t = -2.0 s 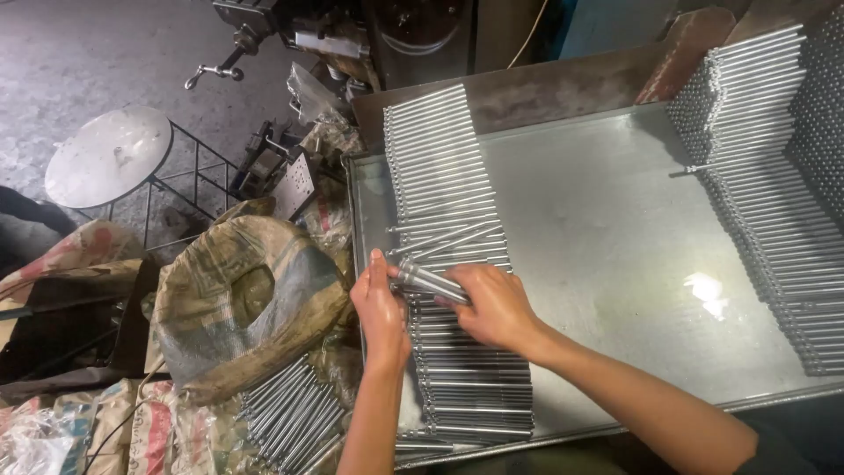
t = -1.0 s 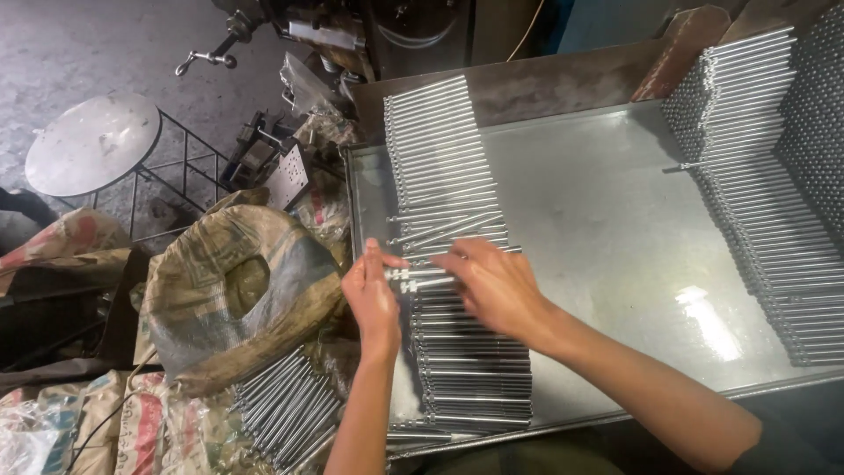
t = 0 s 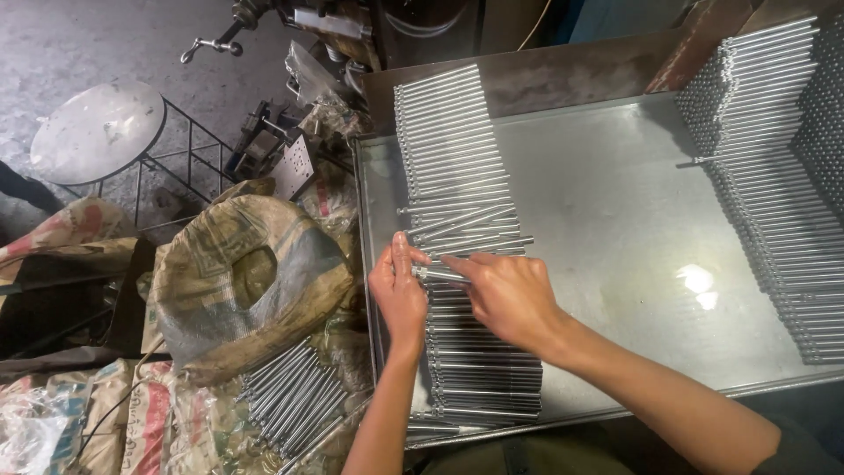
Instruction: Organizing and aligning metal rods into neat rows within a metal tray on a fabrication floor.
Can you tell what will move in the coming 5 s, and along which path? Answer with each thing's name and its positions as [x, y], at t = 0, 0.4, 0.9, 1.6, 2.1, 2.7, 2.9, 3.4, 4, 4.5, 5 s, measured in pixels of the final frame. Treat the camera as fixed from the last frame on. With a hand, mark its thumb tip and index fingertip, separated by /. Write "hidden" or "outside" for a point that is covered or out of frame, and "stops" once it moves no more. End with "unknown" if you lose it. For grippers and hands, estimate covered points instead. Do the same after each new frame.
small round metal ring gauge: hidden hidden hidden [398, 192] [406, 166] [398, 167] [398, 177] [393, 188] [349, 255] [317, 305] [381, 290]
left hand: [397, 236]/[422, 264] [361, 245]/[397, 264] [395, 244]/[423, 275] [417, 191]/[389, 161] [421, 162]/[393, 136] [422, 161]/[397, 134] [421, 172]/[400, 140] [418, 182]/[394, 151] [404, 185]/[384, 177] [304, 281]/[319, 283] [370, 277]/[377, 273]
right hand: [464, 287]/[456, 283] [476, 271]/[469, 258] [446, 287]/[430, 284] [463, 209]/[448, 185] [449, 165]/[500, 107] [463, 167]/[460, 141] [471, 165]/[474, 162] [484, 186]/[479, 178] [668, 149]/[715, 114] [760, 119]/[800, 93] [691, 155]/[709, 126]

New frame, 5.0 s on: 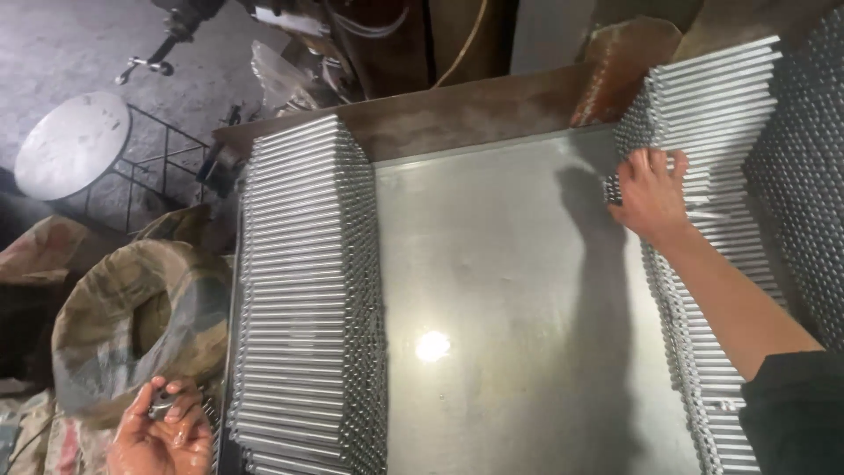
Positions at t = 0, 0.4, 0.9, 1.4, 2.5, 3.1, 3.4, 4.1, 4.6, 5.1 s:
small round metal ring gauge: [161, 402] [115, 447] [124, 417] [211, 385] hidden hidden hidden hidden [141, 381] [162, 381]
bunch of shiny metal rods: [646, 189] [626, 190] [507, 297] [228, 450] [214, 379] [250, 362] [246, 363] [241, 357] [237, 360] [183, 422]
left hand: [150, 388]/[157, 384] [107, 430]/[103, 435] [93, 406]/[125, 399] [181, 341]/[231, 363] [173, 332]/[201, 368] [167, 323]/[196, 354] [123, 326]/[164, 347] [92, 333]/[138, 356] [108, 350]/[148, 360] [139, 340]/[173, 371]
right hand: [613, 207]/[632, 176] [630, 145]/[654, 151] [478, 304]/[489, 275] outside [207, 414]/[220, 400] [270, 393]/[259, 356] [280, 376]/[248, 345] [269, 381]/[241, 344] [204, 376]/[213, 364] [172, 462]/[192, 474]

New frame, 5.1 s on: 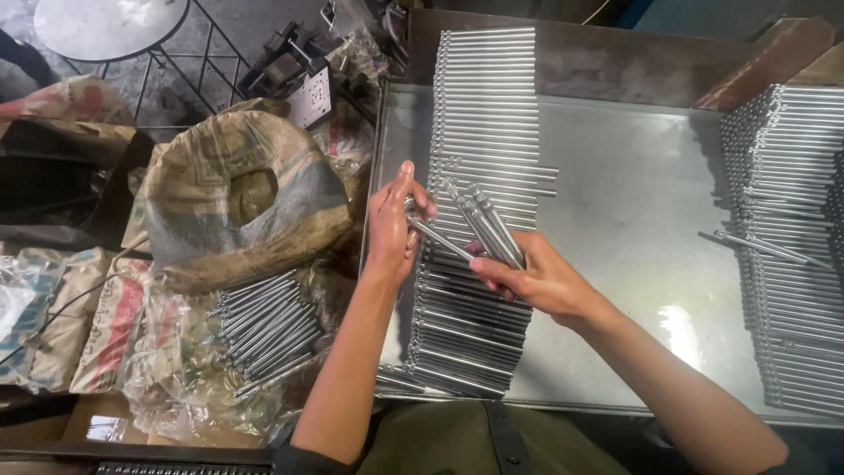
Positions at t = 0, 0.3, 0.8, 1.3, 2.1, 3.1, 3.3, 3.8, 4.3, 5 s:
small round metal ring gauge: [410, 208] [418, 226] hidden hidden hidden [440, 227] hidden hidden hidden hidden
bunch of shiny metal rods: [485, 230] [482, 245] [486, 224] [475, 249] [467, 266] [496, 248] [494, 248] [485, 248] [482, 259] [487, 252]
left hand: [404, 162]/[421, 202] [417, 180]/[430, 222] [383, 175]/[410, 200] [408, 193]/[434, 230] [427, 189]/[447, 234] [422, 193]/[456, 228] [423, 189]/[447, 230] [432, 190]/[458, 234] [397, 193]/[429, 224] [425, 204]/[452, 238]
right hand: [467, 264]/[481, 278] [478, 276]/[487, 281] [528, 243]/[507, 218] [501, 279]/[488, 251] [493, 293]/[472, 259] [495, 263]/[496, 280] [498, 267]/[500, 275] [504, 275]/[489, 260] [507, 266]/[484, 246] [479, 272]/[476, 247]

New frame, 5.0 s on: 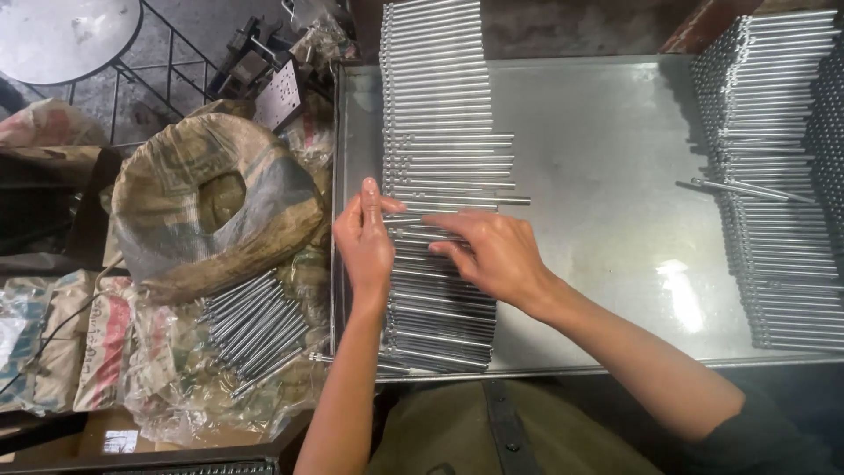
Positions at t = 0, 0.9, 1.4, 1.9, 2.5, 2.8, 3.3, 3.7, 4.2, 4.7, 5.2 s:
small round metal ring gauge: hidden hidden hidden [380, 234] hidden hidden hidden hidden [387, 275] [375, 159] [380, 162]
single shiny metal rod: hidden [422, 240] [410, 310] [423, 339] [435, 365] [440, 370] [437, 365] [439, 366] [443, 231] hidden hidden
left hand: [366, 182]/[402, 214] [400, 192]/[422, 225] [377, 177]/[383, 196] [416, 207]/[400, 209] [442, 378]/[437, 371] [448, 381]/[437, 377] [466, 376]/[445, 375] [471, 380]/[461, 363] [412, 242]/[397, 229] [398, 160]/[363, 119] [410, 160]/[380, 117]
right hand: [434, 245]/[431, 220] [438, 247]/[423, 239] [431, 270]/[428, 220] [456, 187]/[439, 154] [464, 187]/[448, 150] [483, 210]/[443, 198] [525, 331]/[535, 329] [505, 377]/[503, 373] [470, 249]/[458, 226] [511, 146]/[552, 121] [463, 150]/[494, 105]

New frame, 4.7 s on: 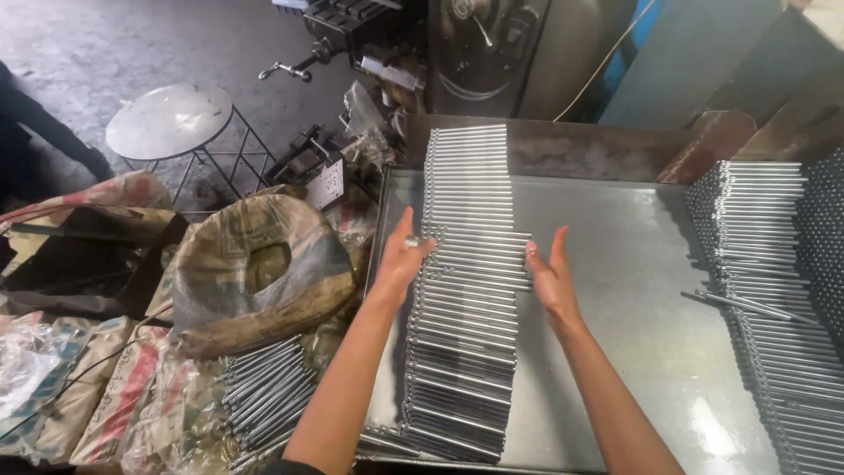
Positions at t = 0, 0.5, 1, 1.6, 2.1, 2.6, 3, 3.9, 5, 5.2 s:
small round metal ring gauge: [413, 243] [417, 246] [461, 299] [573, 316] [593, 315] [555, 346] [476, 325] [458, 303] hidden hidden
bunch of shiny metal rods: hidden hidden hidden hidden [734, 282] [724, 265] [701, 293] [524, 332] [464, 327] [459, 330]
left hand: [433, 245]/[407, 211] [443, 246]/[422, 211] [445, 267]/[471, 277] [573, 300]/[568, 309] [586, 299]/[597, 305] [536, 296]/[557, 334] [464, 285]/[485, 306] [461, 254]/[467, 293] [407, 268]/[416, 302] [408, 275]/[424, 300]
right hand: [528, 244]/[563, 228] [489, 243]/[515, 211] [766, 316]/[819, 306] [752, 274]/[796, 256] [713, 306]/[710, 260] [716, 267]/[725, 260] [697, 286]/[697, 281] [510, 365]/[533, 380] [501, 349]/[477, 314] [494, 358]/[466, 323]

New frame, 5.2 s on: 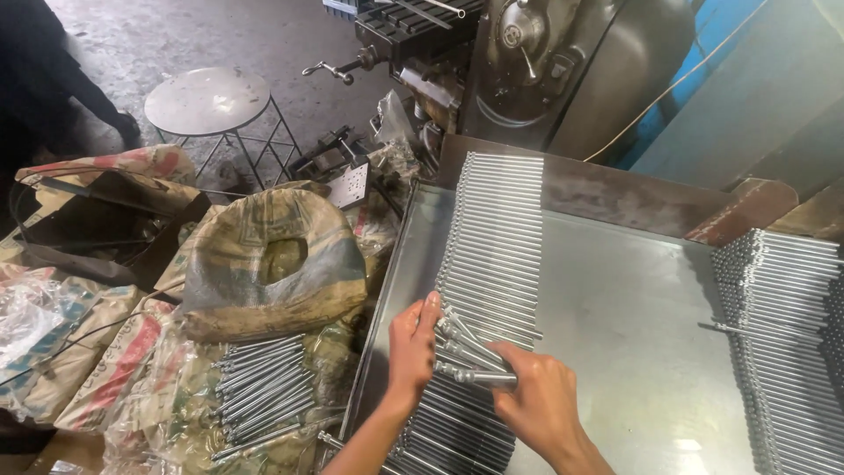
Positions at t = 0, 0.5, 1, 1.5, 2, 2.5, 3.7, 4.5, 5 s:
bunch of shiny metal rods: [477, 358] [478, 348] [484, 360] [473, 377] [474, 355] [460, 388] [447, 383] [439, 379] [456, 360]
left hand: [436, 293]/[447, 320] [427, 291]/[445, 311] [443, 302]/[426, 340] [432, 307]/[431, 347] [398, 306]/[419, 329] [444, 328]/[452, 369] [374, 330]/[419, 367] [373, 337]/[432, 365] [381, 317]/[400, 340]
right hand: [509, 393]/[484, 352] [528, 378]/[481, 323] [473, 374]/[479, 390] [470, 394]/[481, 398] [513, 383]/[494, 345] [471, 418]/[459, 391] [446, 400]/[446, 416] [447, 398]/[441, 384] [484, 377]/[469, 360]

